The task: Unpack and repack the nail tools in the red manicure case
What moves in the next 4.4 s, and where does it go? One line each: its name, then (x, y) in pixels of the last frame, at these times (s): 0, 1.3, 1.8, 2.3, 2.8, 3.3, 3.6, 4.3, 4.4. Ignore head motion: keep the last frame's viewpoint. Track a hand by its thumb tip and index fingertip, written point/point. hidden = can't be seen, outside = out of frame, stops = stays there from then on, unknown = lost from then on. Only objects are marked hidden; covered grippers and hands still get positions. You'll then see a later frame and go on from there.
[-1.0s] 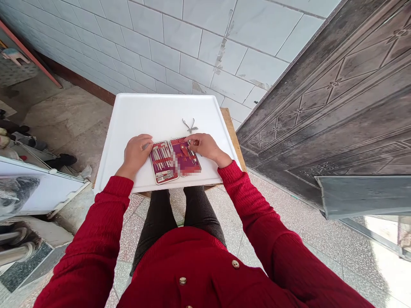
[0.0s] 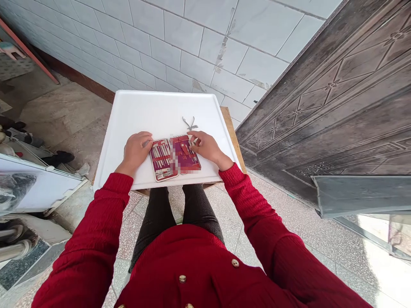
right hand: (191, 148)/(185, 137) (199, 133)/(197, 128) (196, 127)/(194, 124) (197, 129)/(194, 128) (202, 129)/(199, 129) (202, 130)/(199, 129) (201, 129)/(199, 129) (194, 123)/(195, 122) (194, 123)/(194, 123)

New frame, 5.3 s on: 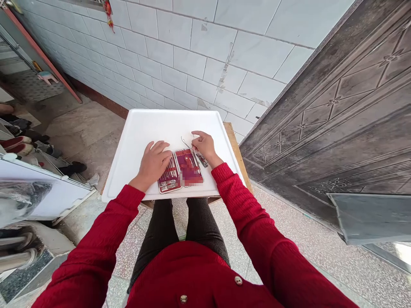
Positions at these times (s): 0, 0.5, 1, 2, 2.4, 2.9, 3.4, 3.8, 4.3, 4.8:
steel cuticle nipper: (188, 145) (187, 144) (183, 145) (185, 150) (186, 152) (187, 159) stops
small steel nail clipper: hidden hidden hidden hidden hidden hidden (202, 142) (202, 142) (202, 142) (194, 147)
left hand: (169, 156)/(172, 158) (184, 160)/(189, 159) (185, 156)/(185, 163) (185, 153)/(187, 161) (187, 153)/(188, 161) (184, 153)/(186, 158) (174, 153)/(178, 154) (175, 155)/(179, 155) stops

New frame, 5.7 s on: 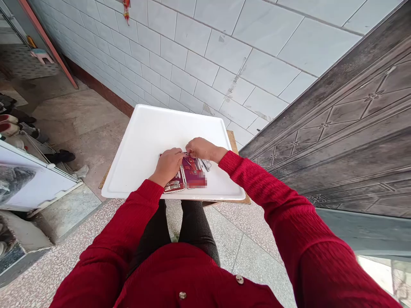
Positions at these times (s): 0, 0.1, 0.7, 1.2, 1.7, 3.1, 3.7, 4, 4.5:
medium steel nail clipper: (205, 165) (205, 165) (205, 165) (205, 165) (207, 159) (186, 164) hidden hidden hidden
left hand: (181, 157)/(186, 159) (181, 157)/(186, 159) (181, 156)/(186, 157) (182, 156)/(186, 157) (180, 155)/(184, 155) (174, 156)/(177, 159) stops
right hand: (194, 154)/(191, 157) (192, 154)/(189, 157) (215, 153)/(211, 154) (206, 163)/(209, 165) (208, 161)/(210, 162) (186, 165)/(190, 167) (211, 163)/(207, 162) (210, 162)/(208, 165) (210, 163)/(208, 165)

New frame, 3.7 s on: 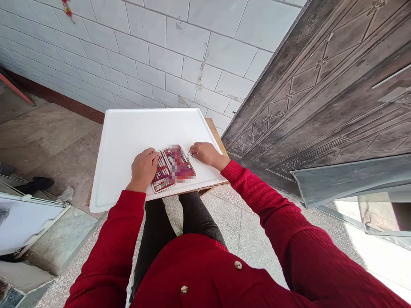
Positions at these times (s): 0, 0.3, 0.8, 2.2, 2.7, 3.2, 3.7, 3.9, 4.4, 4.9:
small manicure scissors: (191, 154) (191, 154) hidden (200, 152) (203, 154) (195, 162) (187, 175) (187, 174) (185, 171) (181, 171)
right hand: (195, 154)/(192, 154) (194, 154)/(194, 157) (195, 154)/(194, 157) (201, 157)/(204, 153) (204, 159)/(207, 157) (200, 167)/(200, 171) (194, 182)/(195, 182) (193, 180)/(195, 179) (186, 177)/(190, 175) (184, 172)/(185, 173)

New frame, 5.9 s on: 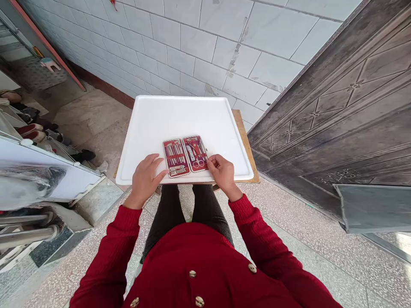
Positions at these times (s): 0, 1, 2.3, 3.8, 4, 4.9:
large steel nail clipper: (178, 170) (176, 171) (173, 144) (157, 139) stops
left hand: (166, 169)/(164, 160) (173, 176)/(169, 160) (172, 177)/(168, 160) (173, 176)/(173, 163) stops
right hand: (208, 161)/(208, 164) (179, 173)/(179, 171) (179, 147)/(179, 146) (173, 150)/(176, 147) (173, 150)/(176, 148) (172, 150)/(174, 153)

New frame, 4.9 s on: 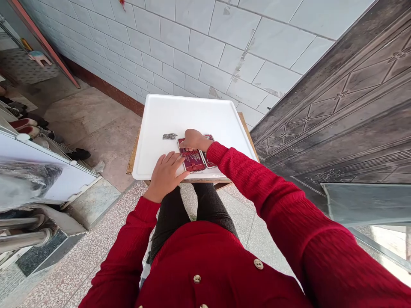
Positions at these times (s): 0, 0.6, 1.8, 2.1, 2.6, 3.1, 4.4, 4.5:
thin steel manicure stick: (186, 147) (184, 143) (178, 130) stops
thin steel manicure stick: hidden hidden hidden (189, 145) (187, 148) (181, 127) stops
right hand: (183, 147)/(185, 150) (182, 142)/(184, 147) (187, 137)/(187, 141) (189, 144)/(192, 145) (188, 148)/(189, 151) (183, 130)/(183, 131) (186, 146)/(187, 151) (186, 144)/(187, 149)

